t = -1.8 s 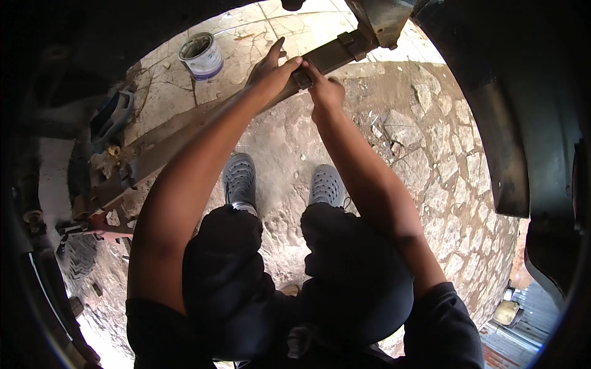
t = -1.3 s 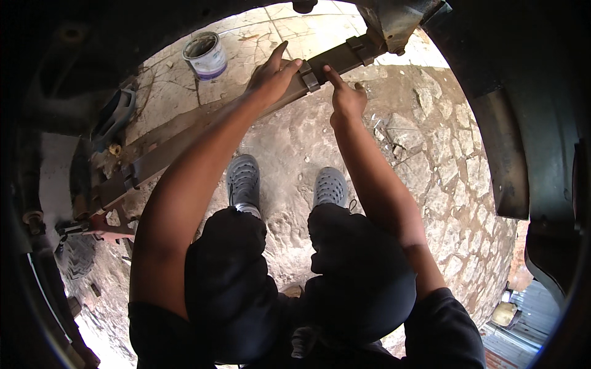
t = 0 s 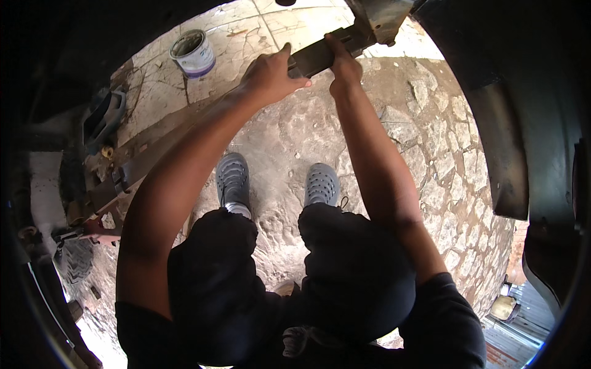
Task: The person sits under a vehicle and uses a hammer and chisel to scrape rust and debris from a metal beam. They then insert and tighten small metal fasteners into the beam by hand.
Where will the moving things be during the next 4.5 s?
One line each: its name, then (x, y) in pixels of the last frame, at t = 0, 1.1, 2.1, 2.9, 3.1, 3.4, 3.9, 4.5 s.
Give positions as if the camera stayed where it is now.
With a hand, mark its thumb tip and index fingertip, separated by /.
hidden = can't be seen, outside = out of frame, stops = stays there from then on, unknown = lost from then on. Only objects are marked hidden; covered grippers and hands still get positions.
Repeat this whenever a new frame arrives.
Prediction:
reddish-brown piece of sandpaper: hidden (330, 100) (317, 36) hidden hidden hidden hidden hidden
left hand: (305, 88)/(285, 51) (328, 75)/(322, 61) (335, 37)/(335, 32) (341, 36)/(338, 29) (342, 37)/(337, 31) (349, 36)/(348, 29) (341, 36)/(341, 31) (341, 34)/(339, 25)
right hand: (323, 39)/(337, 48) (328, 98)/(333, 102) (298, 167)/(299, 152) (405, 46)/(408, 44) (413, 41)/(402, 34) (398, 30)/(386, 25) (388, 26)/(376, 21) (391, 25)/(384, 23)

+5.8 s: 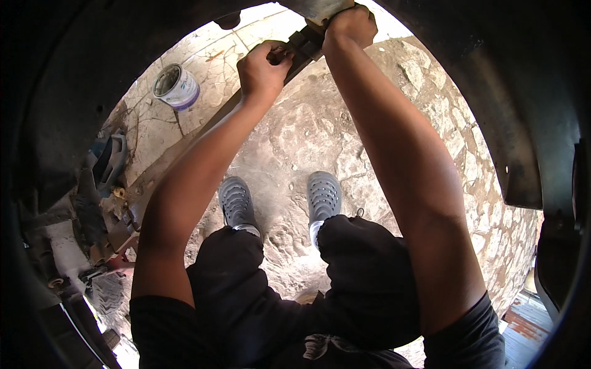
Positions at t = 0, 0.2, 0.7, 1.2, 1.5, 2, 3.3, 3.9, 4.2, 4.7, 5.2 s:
reddish-brown piece of sandpaper: (278, 55) (283, 47) (282, 52) (281, 48) (281, 46) (280, 43) hidden hidden hidden hidden hidden
left hand: (292, 53)/(284, 46) (294, 46)/(286, 39) (293, 52)/(285, 47) (286, 42)/(275, 40) (281, 39)/(272, 38) (293, 39)/(289, 36) (300, 38)/(289, 38) (296, 26)/(282, 29) (303, 40)/(290, 39) (285, 26)/(281, 24) (303, 44)/(299, 27)

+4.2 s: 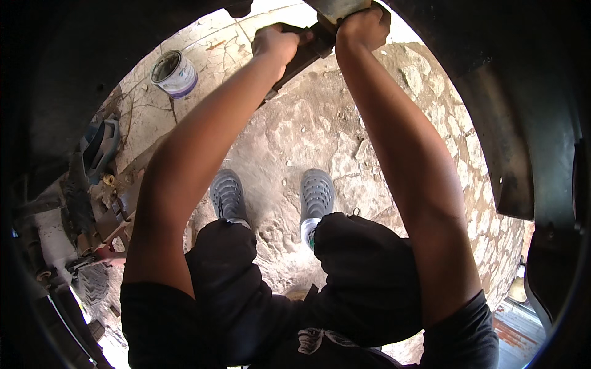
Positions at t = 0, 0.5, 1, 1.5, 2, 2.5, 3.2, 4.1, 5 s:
left hand: (311, 36)/(297, 34) (294, 21)/(290, 18) (310, 40)/(308, 23) (311, 46)/(310, 32) (310, 48)/(310, 29) (309, 45)/(308, 31) (305, 58)/(303, 31) (311, 63)/(316, 34) (305, 40)/(297, 35)
right hand: (377, 13)/(369, 3) (376, 8)/(362, 5) (376, 11)/(363, 8) (373, 10)/(358, 7) (373, 10)/(358, 8) (375, 11)/(362, 8) (373, 10)/(359, 8) (373, 8)/(362, 8) (374, 6)/(362, 2)

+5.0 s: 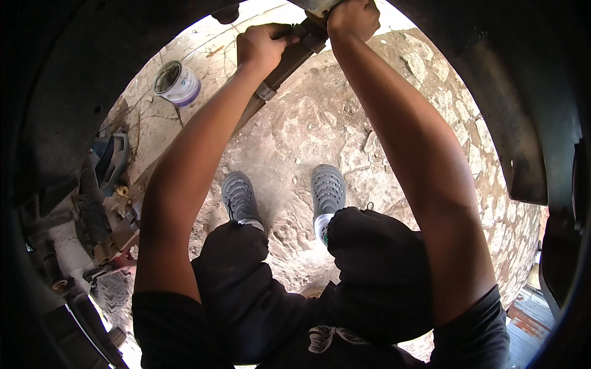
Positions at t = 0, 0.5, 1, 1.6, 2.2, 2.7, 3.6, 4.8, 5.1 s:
reddish-brown piece of sandpaper: (290, 33) (262, 48) (298, 93) (300, 114) (292, 118) (286, 117) (301, 85) (309, 64) (309, 66)
left hand: (298, 38)/(291, 33) (258, 51)/(255, 46) (282, 78)/(284, 70) (288, 100)/(288, 85) (287, 97)/(285, 88) (273, 104)/(274, 95) (255, 88)/(254, 83) (258, 97)/(258, 80) (258, 98)/(258, 79)
right hand: outside outside (335, 52)/(341, 54) (298, 99)/(302, 97) (294, 92)/(282, 97) (291, 93)/(283, 101) (311, 72)/(299, 81) (328, 42)/(314, 44) (328, 45)/(316, 42)

